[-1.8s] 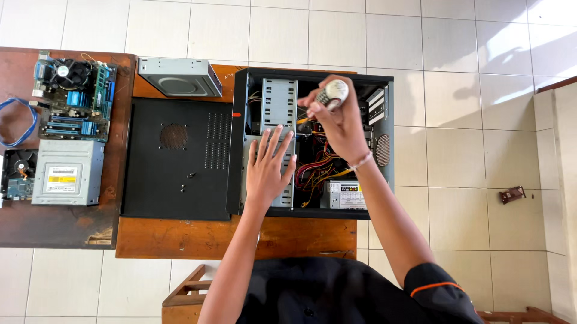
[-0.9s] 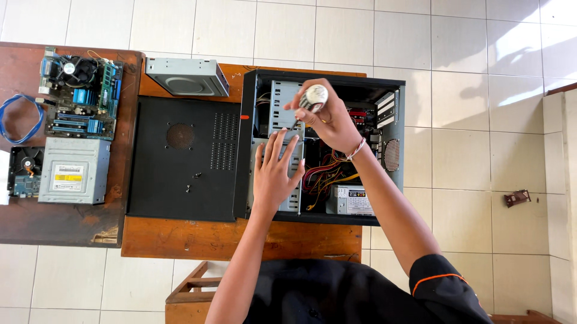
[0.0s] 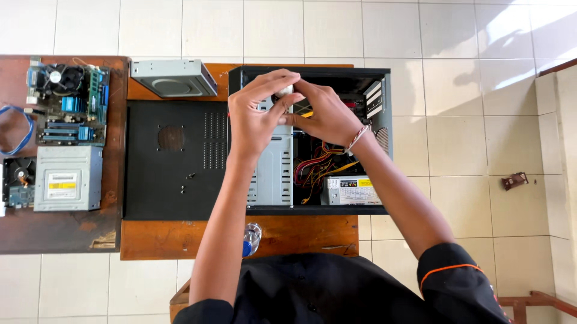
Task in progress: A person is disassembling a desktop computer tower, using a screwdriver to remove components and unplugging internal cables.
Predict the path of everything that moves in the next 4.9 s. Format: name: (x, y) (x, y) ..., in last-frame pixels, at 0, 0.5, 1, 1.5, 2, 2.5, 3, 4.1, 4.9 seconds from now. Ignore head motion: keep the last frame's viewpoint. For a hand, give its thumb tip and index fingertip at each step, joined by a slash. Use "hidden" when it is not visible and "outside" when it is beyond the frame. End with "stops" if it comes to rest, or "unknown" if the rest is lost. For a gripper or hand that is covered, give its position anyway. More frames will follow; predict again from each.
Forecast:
left hand: (303, 96)/(299, 76) (280, 99)/(274, 77) (286, 101)/(286, 79) (292, 101)/(264, 90) (280, 111)/(269, 90) (280, 114)/(276, 90) (288, 114)/(278, 99) (273, 115)/(278, 96) (279, 115)/(284, 100)
right hand: (277, 116)/(280, 88) (271, 112)/(269, 84) (274, 120)/(277, 71) (275, 107)/(276, 77) (280, 119)/(273, 79) (279, 104)/(272, 78) (272, 108)/(282, 78) (281, 99)/(272, 72) (281, 104)/(275, 68)

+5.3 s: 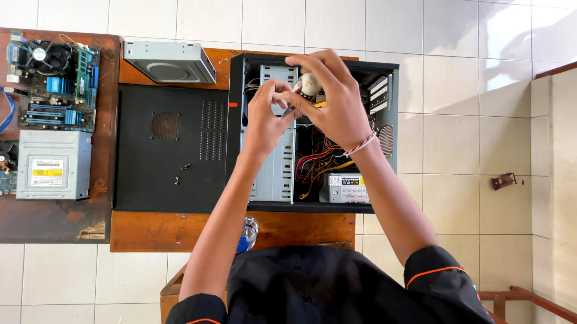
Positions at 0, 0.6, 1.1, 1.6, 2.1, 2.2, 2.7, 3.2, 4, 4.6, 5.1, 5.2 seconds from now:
screwdriver with red and white handle: (307, 88) (308, 86) (302, 84) (301, 85) (293, 92) (295, 91) (302, 87) (295, 86) (365, 183) (321, 255) (305, 257) (298, 268)
left hand: (302, 109)/(292, 94) (303, 110)/(293, 96) (289, 105)/(296, 89) (292, 109)/(300, 92) (289, 113)/(286, 92) (292, 118)/(287, 86) (297, 112)/(290, 95) (293, 110)/(294, 93) (289, 116)/(286, 115) (283, 114)/(279, 114) (164, 177)/(169, 176) (160, 187)/(164, 185)
right hand: (282, 92)/(288, 62) (282, 91)/(295, 73) (289, 103)/(301, 44) (295, 97)/(297, 56) (277, 94)/(282, 77) (282, 96)/(286, 67) (283, 88)/(295, 70) (271, 95)/(286, 71) (383, 201)/(378, 186) (334, 257)/(324, 245) (306, 279)/(294, 255) (292, 290)/(286, 272)

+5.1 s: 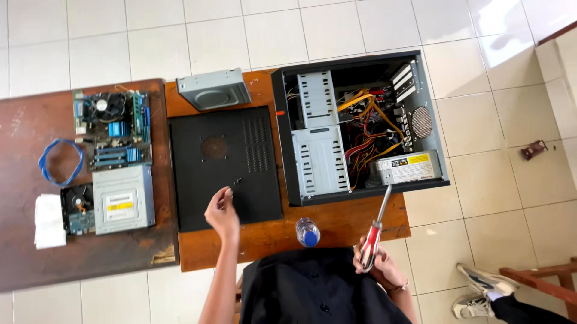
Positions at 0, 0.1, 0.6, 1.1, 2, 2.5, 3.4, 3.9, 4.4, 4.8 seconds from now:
screwdriver with red and white handle: (371, 241) (369, 251) (367, 241) (365, 237) (423, 235) (448, 243) (437, 248) (432, 248) (426, 246) (474, 236)
left hand: (227, 190)/(230, 189) (222, 201)/(224, 200) (227, 196)/(229, 195) (230, 196)/(229, 193) (340, 122)/(342, 102) (340, 122)/(347, 108) (346, 119)/(348, 111) (340, 117)/(339, 114) (347, 120)/(346, 111) (377, 155)/(375, 134)
right hand: (379, 260)/(359, 242) (369, 272)/(356, 258) (364, 256)/(356, 238) (362, 251)/(355, 233) (416, 230)/(418, 242) (437, 237)/(440, 249) (427, 243)/(431, 258) (419, 245)/(423, 261) (414, 244)/(419, 261) (459, 232)/(459, 243)

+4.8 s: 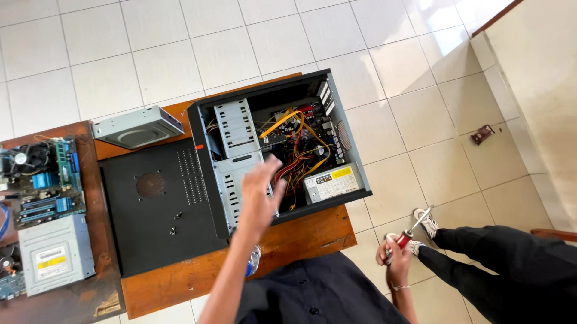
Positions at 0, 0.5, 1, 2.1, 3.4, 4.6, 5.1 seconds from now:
screwdriver with red and white handle: (401, 241) (256, 258) (260, 188) (237, 169) stops
left hand: (284, 183)/(281, 162) (248, 237)/(261, 246) (262, 183)/(266, 183) (265, 152)/(264, 140) (273, 149)/(263, 142) (259, 151)/(262, 146) (260, 150)/(264, 147)
right hand: (388, 238)/(389, 249) (329, 196)/(320, 188) (281, 150)/(286, 144) (279, 141)/(278, 142) (279, 144)/(278, 147) stops

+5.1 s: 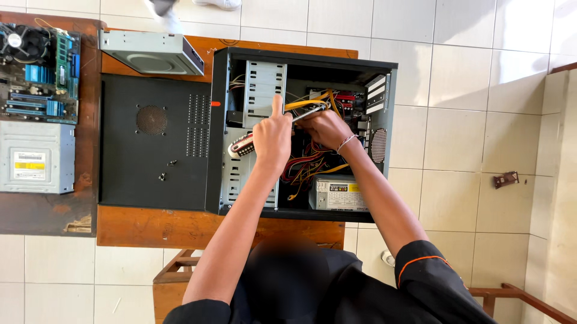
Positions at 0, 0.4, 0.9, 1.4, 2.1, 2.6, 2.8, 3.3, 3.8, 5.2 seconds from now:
screwdriver with red and white handle: (247, 144) (248, 144) (247, 138) (244, 143) (248, 153) (240, 169) (239, 169) (242, 170) (244, 169) (270, 155)
yellow SATA cable: (303, 103) (302, 104) (311, 89) (319, 90) (334, 132) (305, 156) (300, 156) (295, 153) (297, 151) (326, 116)
left hand: (280, 128)/(285, 125) (281, 127)/(284, 127) (285, 129)/(283, 125) (297, 132)/(290, 118) (301, 148)/(300, 149) (284, 162)/(283, 158) (284, 159)/(283, 156) (287, 161)/(284, 156) (297, 160)/(292, 148) (312, 133)/(314, 126)
right hand: (303, 126)/(298, 126) (305, 127)/(300, 128) (316, 113)/(313, 115) (358, 121)/(350, 118) (375, 164)/(374, 180) (349, 199)/(336, 196) (383, 148)/(373, 161) (322, 89)/(327, 91) (331, 89)/(335, 93) (332, 87)/(330, 96)

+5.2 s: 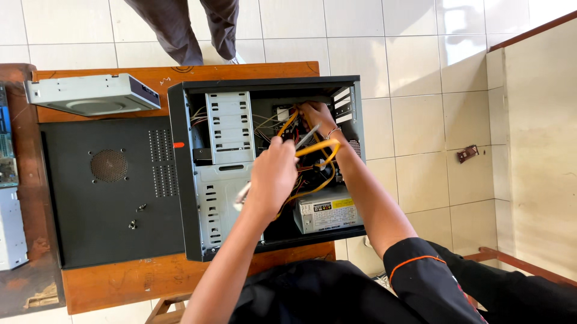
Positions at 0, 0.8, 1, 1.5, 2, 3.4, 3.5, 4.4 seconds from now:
screwdriver with red and white handle: (251, 191) (274, 177) (288, 149) (135, 208) (176, 207) (175, 218) stops
yellow SATA cable: (303, 151) (312, 192) (291, 188) stops
left hand: (290, 161)/(290, 153) (290, 140)/(288, 140) (297, 128)/(293, 129) (139, 196)/(143, 198) (172, 190)/(177, 192) (286, 132)/(284, 128) (293, 115)/(287, 120) (295, 132)/(293, 116)
right hand: (300, 105)/(300, 114) (297, 106)/(297, 114) (300, 108)/(298, 116) (294, 107)/(293, 116) (298, 106)/(296, 115) (302, 100)/(296, 102) (300, 99)/(300, 104) (294, 106)/(297, 108)

